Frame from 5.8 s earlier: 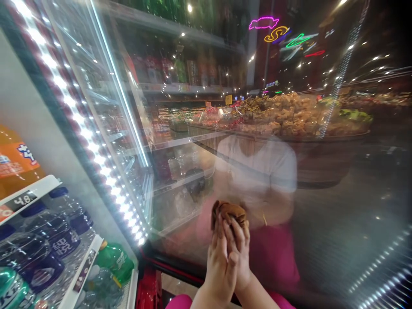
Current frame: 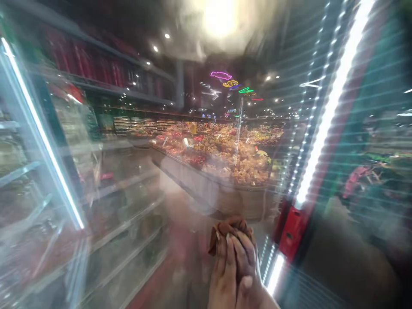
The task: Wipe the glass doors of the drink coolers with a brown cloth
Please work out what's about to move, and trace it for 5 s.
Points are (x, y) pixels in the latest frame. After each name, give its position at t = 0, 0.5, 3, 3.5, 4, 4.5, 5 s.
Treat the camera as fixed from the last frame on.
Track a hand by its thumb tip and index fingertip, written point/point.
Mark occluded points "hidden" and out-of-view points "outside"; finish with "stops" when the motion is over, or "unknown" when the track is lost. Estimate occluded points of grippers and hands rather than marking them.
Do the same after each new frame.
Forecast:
brown cloth: (230, 234) (264, 158) hidden hidden hidden hidden hidden
red-framed glass cooler door: (167, 154) (167, 154) (191, 175) hidden hidden hidden hidden
left hand: (246, 275)/(226, 241) (285, 191)/(253, 161) unknown
right hand: (238, 256)/(229, 241) (260, 175)/(251, 157) unknown

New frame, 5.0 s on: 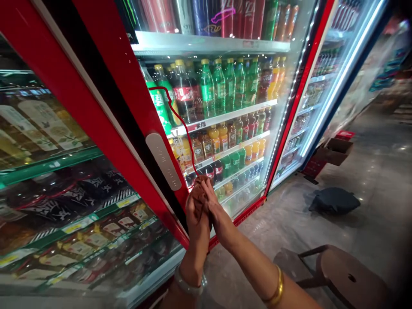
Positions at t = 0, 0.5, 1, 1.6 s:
brown cloth: (199, 191) (189, 143) (210, 127) (213, 130)
red-framed glass cooler door: (219, 129) (225, 97) stops
left hand: (205, 203)/(193, 189) (197, 152)/(191, 138) (218, 130)/(222, 118) (212, 137)/(216, 129)
right hand: (208, 200)/(202, 183) (227, 196)/(222, 176) (226, 144)/(224, 128) (220, 130)/(217, 118)

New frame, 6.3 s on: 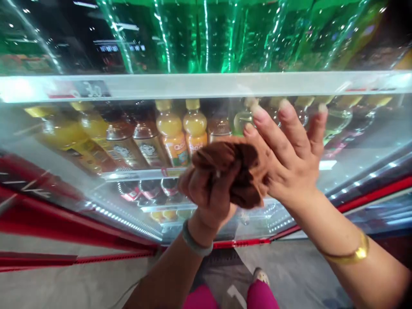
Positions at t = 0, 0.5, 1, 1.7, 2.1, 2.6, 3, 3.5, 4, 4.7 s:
brown cloth: hidden hidden hidden (279, 241) (327, 230) (307, 217) (290, 222) (287, 221) (288, 221) (305, 222)
right hand: (247, 163)/(240, 134) (258, 187)/(263, 171) (260, 196)/(264, 186) (277, 250)/(296, 239) (321, 227)/(331, 221) (291, 214)/(292, 216) (274, 220)/(273, 225) (274, 215)/(277, 221) (272, 217)/(274, 221) (291, 216)/(289, 218)

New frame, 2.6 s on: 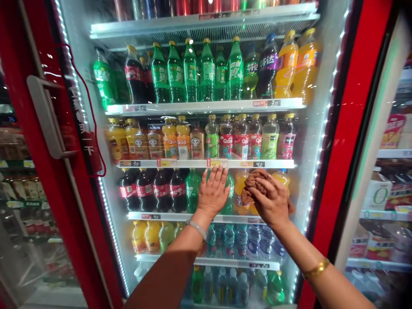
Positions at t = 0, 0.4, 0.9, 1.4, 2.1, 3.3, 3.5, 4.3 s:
brown cloth: (261, 189) (248, 196) (241, 190) (246, 195) (266, 201) (310, 196) (319, 160) (281, 194)
left hand: (227, 185)/(227, 168) (224, 185)/(226, 169) (224, 185)/(226, 169) (224, 184)/(226, 168) (224, 184)/(227, 168) (274, 175)/(282, 157) (274, 175)/(284, 157) (267, 189)/(274, 172)
right hand: (251, 192)/(245, 185) (237, 200)/(230, 195) (234, 191)/(229, 183) (235, 196)/(232, 191) (256, 200)/(249, 196) (307, 195)/(302, 189) (308, 164)/(317, 152) (277, 200)/(277, 192)

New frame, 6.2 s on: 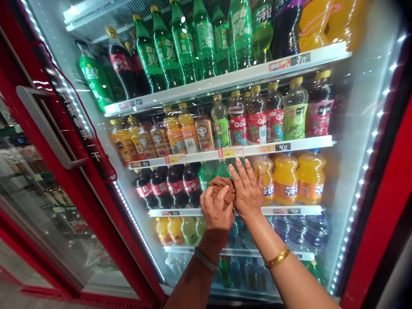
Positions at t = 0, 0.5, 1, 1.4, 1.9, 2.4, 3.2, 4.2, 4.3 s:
brown cloth: (221, 191) (219, 207) (220, 199) (199, 188) (221, 191) (215, 207) (205, 208) (213, 223) (205, 219)
left hand: (228, 197)/(226, 187) (223, 206)/(224, 198) (223, 199)/(223, 189) (205, 188)/(201, 180) (217, 198)/(217, 188) (213, 214)/(214, 203) (206, 218)/(205, 204) (214, 228)/(210, 216) (210, 225)/(204, 214)
right hand: (233, 182)/(230, 166) (233, 184)/(229, 168) (231, 184)/(229, 169) (232, 185)/(228, 169) (232, 185)/(228, 169) (233, 186)/(228, 170) (234, 211)/(230, 198) stops

